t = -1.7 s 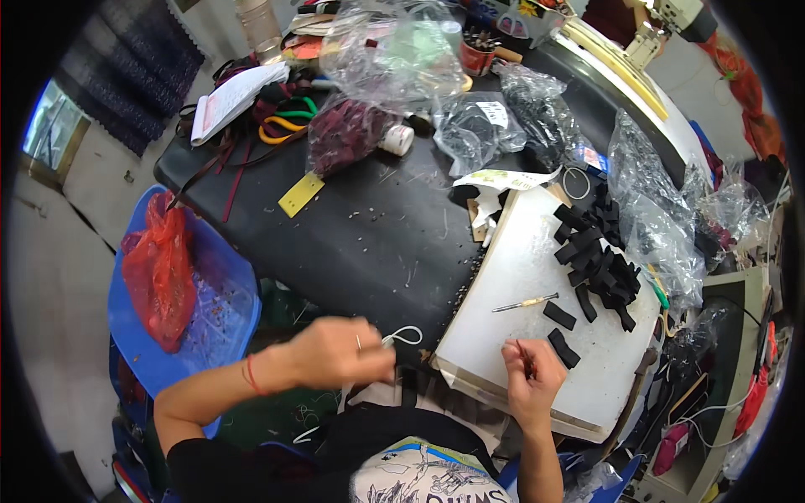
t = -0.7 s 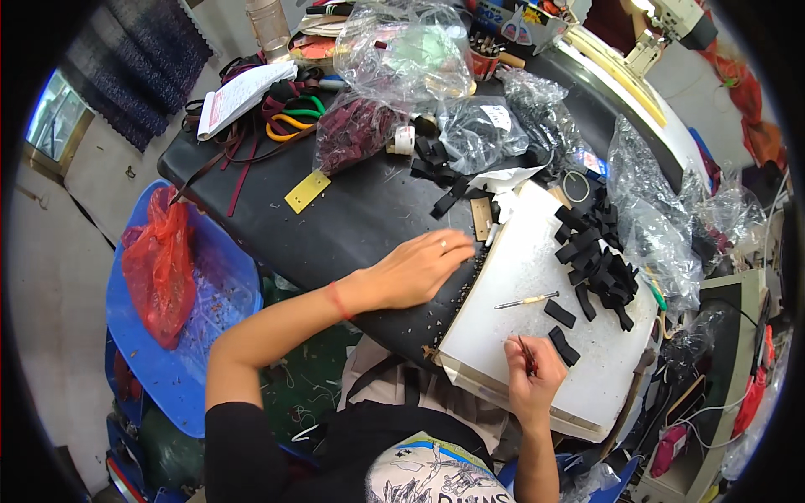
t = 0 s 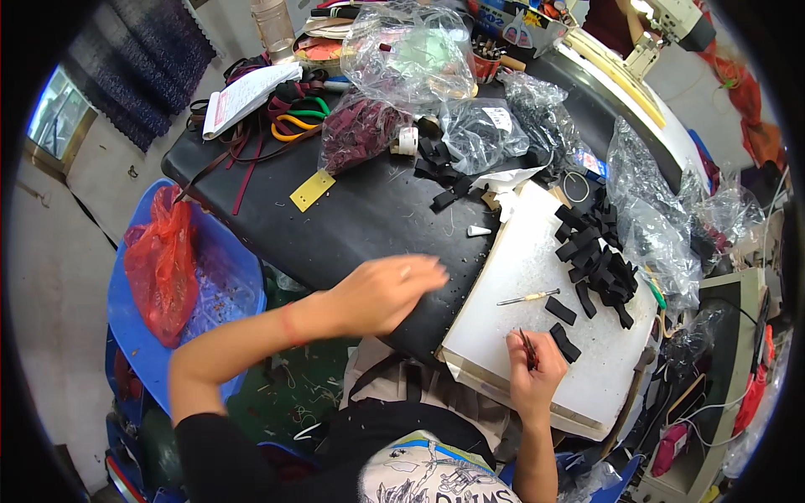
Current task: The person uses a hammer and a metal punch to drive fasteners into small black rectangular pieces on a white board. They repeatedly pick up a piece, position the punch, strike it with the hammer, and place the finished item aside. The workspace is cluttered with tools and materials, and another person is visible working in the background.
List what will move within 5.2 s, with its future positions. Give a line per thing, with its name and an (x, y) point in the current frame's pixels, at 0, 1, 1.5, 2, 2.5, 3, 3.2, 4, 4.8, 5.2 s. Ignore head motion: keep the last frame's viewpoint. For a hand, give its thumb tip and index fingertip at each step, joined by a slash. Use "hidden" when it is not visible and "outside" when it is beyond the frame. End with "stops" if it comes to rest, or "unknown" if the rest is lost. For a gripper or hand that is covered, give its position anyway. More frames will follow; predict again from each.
hammer with wooden handle: (644, 367) (644, 367) (644, 367) (644, 367) (644, 367) (644, 367) (641, 371) (579, 375) (718, 394) (578, 367)
thin metal punch: (528, 297) (528, 297) (528, 297) (528, 297) (528, 297) (532, 295) (530, 293) (517, 304) (555, 337) (528, 295)
red thread snips: (528, 351) (503, 380) (554, 366) (599, 335) (619, 365) (630, 384) (633, 390) (571, 405) (573, 394) (573, 389)
black ribbon bow: hidden hidden hidden (584, 262) (528, 343) (523, 338) (523, 338) (528, 337) (543, 345) (524, 338)
black ribbon bow: (565, 342) (565, 342) (559, 341) (581, 333) stops
left hand: (418, 299)/(436, 287) (363, 358)/(361, 345) (554, 284)/(555, 270) (566, 273)/(573, 257) (514, 352)/(523, 336) (520, 299)/(523, 283) (519, 294)/(528, 271) (524, 320)/(528, 312) (536, 343)/(546, 329) (532, 317)/(529, 310)
right hand: (513, 338)/(517, 336) (501, 359)/(505, 362) (551, 365)/(567, 341) (590, 334)/(608, 313) (608, 359)/(619, 350) (636, 372)/(646, 358) (630, 383)/(638, 378) (560, 401)/(566, 383) (640, 385)/(640, 377) (559, 386)/(576, 386)

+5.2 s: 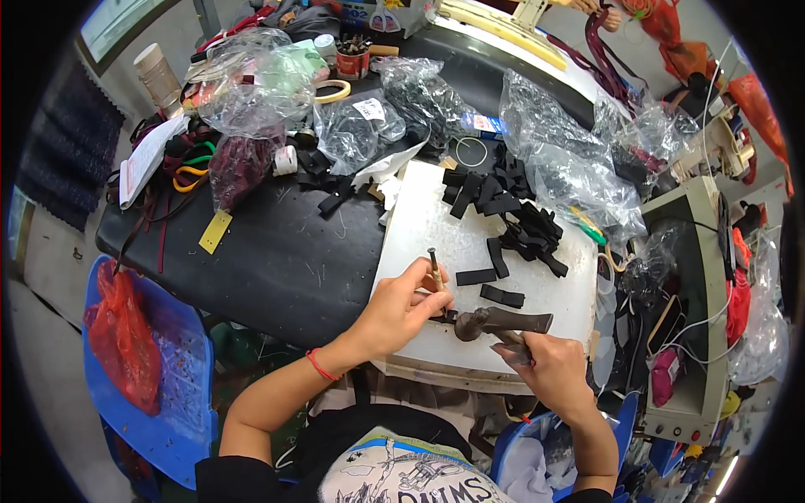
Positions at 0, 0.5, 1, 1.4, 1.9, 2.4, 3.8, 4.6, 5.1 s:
hammer with wooden handle: (506, 332) (673, 335) (542, 352) (553, 347) (548, 328) (473, 266) (475, 260) (530, 247) (601, 294)
thin metal punch: (436, 273) (476, 320) (464, 235) (449, 196) (416, 243) (411, 221) (398, 236) (419, 242) (414, 279)
red thread snips: (518, 353) hidden hidden hidden hidden (509, 331) hidden hidden hidden
black ribbon bow: (443, 317) (466, 325) (445, 311) stops
black ribbon bow: hidden hidden hidden (456, 200) (420, 261) (415, 267) (416, 277) (428, 272) (433, 283)
left hand: (445, 294)/(441, 287) (447, 329)/(466, 315) (461, 256)/(463, 242) (451, 212)/(440, 194) (415, 259)/(409, 239) (416, 236)/(420, 224) (415, 253)/(413, 242) (418, 267)/(417, 249) (419, 302)/(417, 284)
right hand: (501, 354)/(521, 350) (632, 355)/(618, 341) (510, 367)/(516, 358) (515, 367)/(524, 359) (527, 353)/(535, 352) (479, 323)/(496, 309) (490, 308)/(509, 292) (522, 285)/(542, 277) (594, 319)/(597, 307)

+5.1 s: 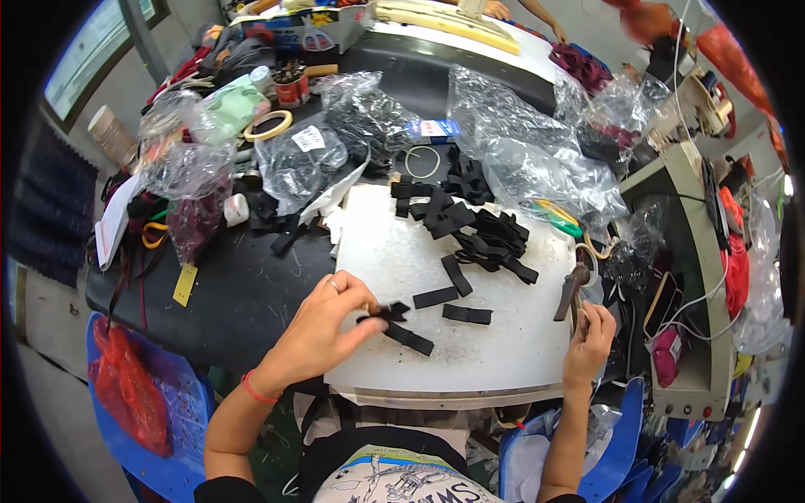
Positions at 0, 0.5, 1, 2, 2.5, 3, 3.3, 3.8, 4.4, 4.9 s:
hammer with wooden handle: (575, 299) (577, 307) (577, 307) (577, 307) (577, 307) (577, 307) (580, 304) (458, 349) (666, 365) (461, 346)
thin metal punch: (374, 308) hidden hidden hidden (388, 208) (368, 358) (340, 314) (378, 301) (433, 322) (384, 297)
red thread snips: hidden (440, 359) (445, 322) (547, 281) hidden hidden hidden hidden hidden hidden
black ribbon bow: (409, 338) (415, 365) hidden hidden hidden hidden hidden hidden hidden hidden
black ribbon bow: (391, 311) (414, 336) hidden hidden hidden hidden hidden hidden hidden hidden
black ribbon bow: (467, 314) (433, 340) hidden hidden hidden hidden hidden hidden hidden hidden
black ribbon bow: hidden hidden hidden (402, 187) (405, 217) (395, 335) (394, 333) (399, 332) (423, 334) (396, 334)
left hand: (380, 331)/(375, 313) (388, 359)/(407, 345) (273, 299)/(269, 259) (404, 198)/(400, 180) (395, 218)/(392, 204) (366, 345)/(372, 324) (329, 327)/(337, 302) (388, 312)/(391, 297) (414, 337)/(422, 320) (394, 312)/(392, 299)
right hand: (578, 317)/(579, 304) (443, 360)/(432, 328) (460, 324)/(447, 296) (527, 294)/(539, 272) (360, 383)/(350, 341) (580, 328)/(586, 313) (592, 324)/(598, 322) (474, 378)/(505, 376) (618, 350)/(593, 348) (470, 364)/(508, 364)

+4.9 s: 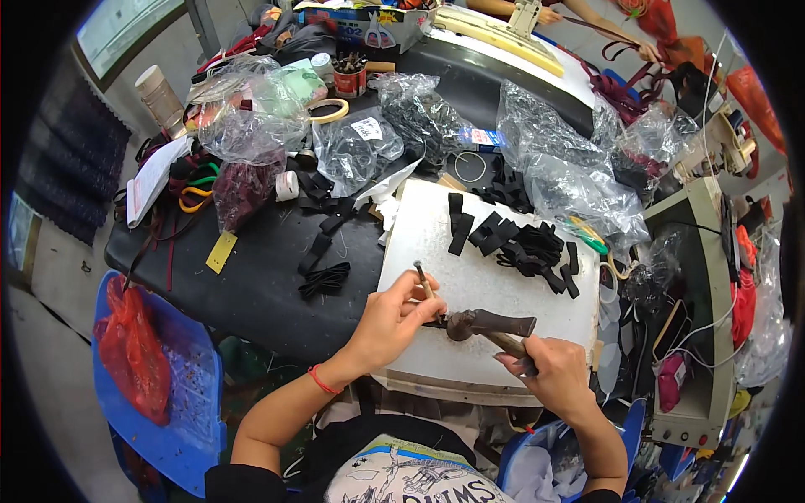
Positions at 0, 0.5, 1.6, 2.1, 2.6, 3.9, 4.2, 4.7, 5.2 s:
hammer with wooden handle: (501, 336) (700, 320) (557, 331) (557, 331) (557, 331) (523, 326) (535, 296) (493, 343) (520, 328)
thin metal punch: (426, 287) (466, 313) hidden hidden (417, 331) (434, 303) (444, 298) (426, 294) hidden
red thread snips: hidden hidden (518, 311) (533, 297) stops
black ribbon bow: (435, 322) (461, 324) (308, 266) hidden hidden hidden hidden hidden hidden
black ribbon bow: hidden hidden hidden (456, 230) (447, 324) (438, 325) (441, 325) (430, 325) (441, 328)
left hand: (435, 301)/(433, 289) (454, 329)/(457, 313) (322, 258)/(313, 255) (441, 218)/(453, 213) (421, 327)/(425, 312) (433, 317)/(436, 304) (438, 315)/(436, 301) (429, 313)/(430, 301) (431, 325)/(440, 307)
right hand: (499, 359)/(533, 362) (606, 333)/(603, 344) (500, 325)/(522, 298) (471, 262)/(474, 244) (580, 277)/(588, 263) (517, 350)/(536, 345) (514, 327)/(532, 321) (484, 363)/(506, 353) (536, 343)/(542, 330)

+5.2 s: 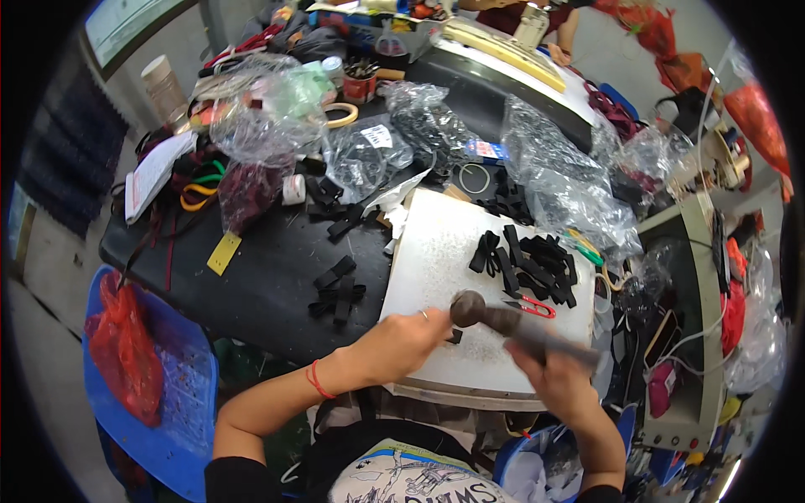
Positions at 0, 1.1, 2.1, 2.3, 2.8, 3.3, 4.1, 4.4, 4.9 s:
hammer with wooden handle: (528, 337) (539, 339) (505, 309) (635, 262) (503, 301) (582, 262) (567, 345) (568, 340) (563, 345)
thin metal punch: hidden (445, 274) (436, 276) (466, 275) (425, 262) (451, 279) (359, 288) (327, 291) (400, 267)
black ribbon bow: (453, 336) (450, 327) (450, 327) (450, 327) (450, 327) (450, 327) (446, 327) (361, 294) hidden
black ribbon bow: (492, 254) (441, 295) (444, 298) (460, 293) (439, 296) (454, 295) (443, 321) (351, 291) hidden
left hand: (440, 333)/(449, 315) (438, 282)/(434, 272) (444, 286)/(441, 276) (454, 293)/(454, 280) (439, 272)/(435, 269) (449, 294)/(451, 284) (434, 344)/(446, 309) (360, 299)/(353, 269) (328, 268)/(315, 226)
right hand: (542, 351)/(547, 339) (525, 357)/(531, 362) (500, 326)/(519, 318) (601, 290)/(598, 283) (497, 324)/(524, 320) (567, 295)/(577, 277) (551, 361)/(552, 371) (555, 354)/(550, 368) (548, 358)/(546, 372)

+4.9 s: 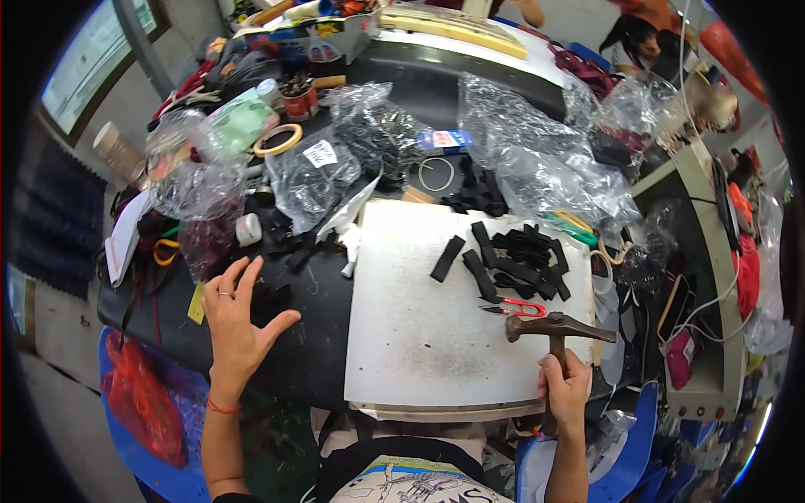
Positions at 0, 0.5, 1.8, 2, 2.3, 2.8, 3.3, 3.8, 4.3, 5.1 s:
hammer with wooden handle: (556, 342) (560, 339) (484, 365) (489, 360) (519, 332) (500, 315) (479, 349) (505, 336) (572, 350) (557, 348)
thin metal punch: (361, 289) (432, 251) (381, 325) (394, 327) (421, 333) (413, 326) (387, 317) (394, 322) (401, 327) (248, 306)
black ribbon bow: (448, 258) (441, 242) (411, 348) (415, 348) (422, 348) (423, 347) (413, 348) (412, 348) (412, 347) (251, 321)
left hand: (290, 304)/(267, 266) (428, 259)/(421, 251) (395, 335)/(392, 322) (404, 339)/(402, 330) (415, 344)/(415, 330) (413, 340)/(408, 327) (401, 333)/(400, 322) (423, 357)/(420, 344) (401, 351)/(398, 330) (257, 311)/(247, 296)
right hand: (543, 357)/(543, 371) (549, 353)/(543, 366) (481, 384)/(501, 376) (488, 378)/(501, 367) (511, 355)/(515, 341) (486, 357)/(518, 347) (473, 373)/(503, 365) (524, 356)/(529, 350) (571, 364)/(589, 358) (448, 212)/(455, 188)

